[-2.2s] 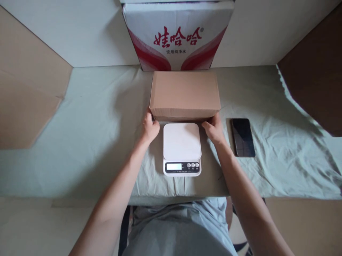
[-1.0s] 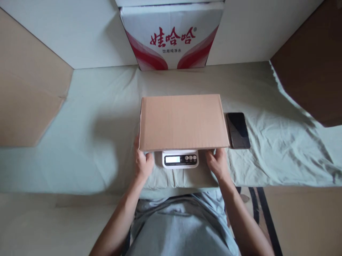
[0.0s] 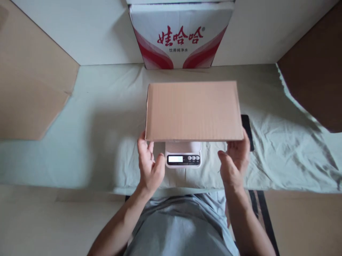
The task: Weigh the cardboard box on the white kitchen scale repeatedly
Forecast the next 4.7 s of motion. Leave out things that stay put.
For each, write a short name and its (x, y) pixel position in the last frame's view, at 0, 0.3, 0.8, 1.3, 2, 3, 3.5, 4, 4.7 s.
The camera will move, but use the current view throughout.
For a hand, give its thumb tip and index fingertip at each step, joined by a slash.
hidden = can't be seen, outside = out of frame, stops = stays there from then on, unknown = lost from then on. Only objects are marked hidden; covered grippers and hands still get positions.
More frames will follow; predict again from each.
brown cardboard box: (193, 112) (194, 79) (185, 91) (185, 91) (185, 91) (189, 119) (189, 119) (190, 118) (193, 78)
left hand: (159, 150)/(150, 128) (160, 121)/(152, 95) (160, 120)/(155, 102) (157, 129)/(155, 112) (159, 117)/(156, 103) (152, 152)/(148, 137) (151, 150)/(152, 142) (149, 152)/(147, 138) (160, 115)/(150, 89)
right hand: (222, 149)/(238, 125) (220, 117)/(236, 92) (206, 118)/(215, 97) (205, 128)/(206, 112) (205, 119)/(204, 106) (212, 153)/(212, 138) (212, 151)/(212, 146) (219, 151)/(227, 136) (217, 115)/(230, 89)

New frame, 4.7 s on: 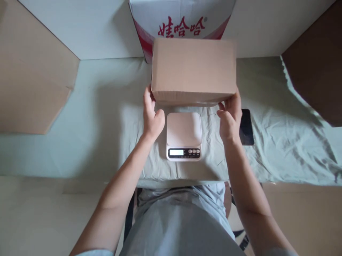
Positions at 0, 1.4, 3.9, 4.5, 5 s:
brown cardboard box: (194, 72) (187, 85) (188, 115) (197, 70) (187, 86)
left hand: (161, 109)/(151, 82) (155, 119)/(152, 100) (140, 142)/(139, 129) (150, 111)/(146, 88) (156, 102)/(153, 93)
right hand: (217, 109)/(231, 82) (207, 123)/(213, 102) unknown

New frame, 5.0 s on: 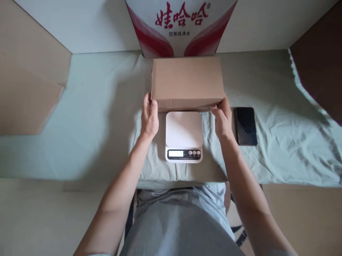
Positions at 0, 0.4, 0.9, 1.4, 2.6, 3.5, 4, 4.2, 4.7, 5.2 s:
brown cardboard box: (188, 83) (187, 83) (188, 84) (203, 70) (192, 110) (191, 110) (190, 73) (186, 82) stops
left hand: (154, 101)/(151, 91) (154, 116)/(152, 104) (152, 119)/(150, 101) (152, 130)/(146, 108) (148, 145)/(140, 127) (152, 148)/(141, 122) (157, 107)/(145, 83) (159, 108)/(149, 89) (154, 116)/(143, 97) (154, 119)/(145, 99)
right hand: (213, 108)/(215, 90) (210, 121)/(210, 107) (209, 118)/(210, 104) (222, 129)/(234, 107) (214, 149)/(217, 138) (227, 147)/(238, 121) (221, 106)/(229, 81) (214, 108)/(218, 87) (208, 115)/(222, 98) (207, 118)/(216, 99)

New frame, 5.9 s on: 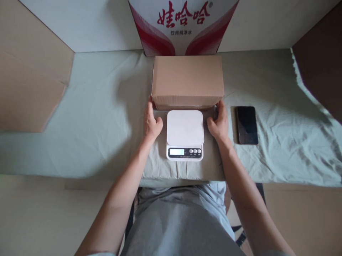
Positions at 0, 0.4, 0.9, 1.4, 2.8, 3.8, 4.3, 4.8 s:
brown cardboard box: (188, 82) (193, 70) (195, 101) (191, 112) (194, 71) (190, 80) (190, 80) (192, 72)
left hand: (158, 119)/(150, 99) (158, 116)/(153, 96) (155, 148)/(148, 127) (151, 152)/(144, 133) (164, 112)/(148, 86) (156, 118)/(151, 101) (158, 120)/(150, 98) (158, 115)/(150, 93)
right hand: (209, 119)/(216, 99) (208, 115)/(216, 93) (212, 146)/(223, 127) (214, 151)/(219, 135) (221, 117)/(233, 89) (208, 122)/(216, 101) (205, 120)/(221, 97) (206, 118)/(217, 94)

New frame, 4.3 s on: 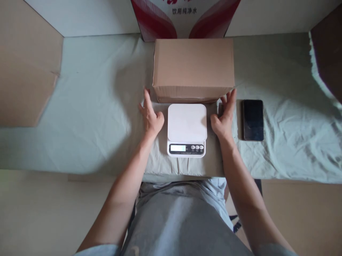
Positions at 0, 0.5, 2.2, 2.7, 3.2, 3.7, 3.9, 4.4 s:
brown cardboard box: (194, 69) (197, 59) (197, 104) (211, 72) (194, 65) (192, 70) stops
left hand: (159, 114)/(150, 90) (158, 109)/(150, 84) (150, 146)/(137, 125) (162, 136)/(149, 105) (162, 103)/(155, 82) (157, 108)/(142, 87) (157, 107)/(141, 86) (161, 109)/(155, 92)
right hand: (209, 115)/(228, 90) (211, 113)/(224, 85) (220, 147)/(223, 139) (236, 145)/(255, 113) (215, 104)/(223, 81) (215, 108)/(240, 87) (214, 108)/(240, 87) (209, 112)/(213, 94)

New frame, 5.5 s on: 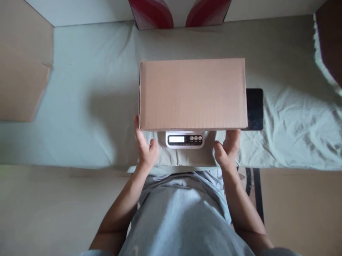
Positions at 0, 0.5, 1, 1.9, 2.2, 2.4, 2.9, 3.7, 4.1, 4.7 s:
brown cardboard box: (193, 95) (193, 94) (194, 94) (192, 50) (191, 56) (190, 56) (190, 56) (200, 63) (191, 93) (192, 94)
right hand: (215, 141)/(226, 126) (217, 140)/(221, 132) unknown

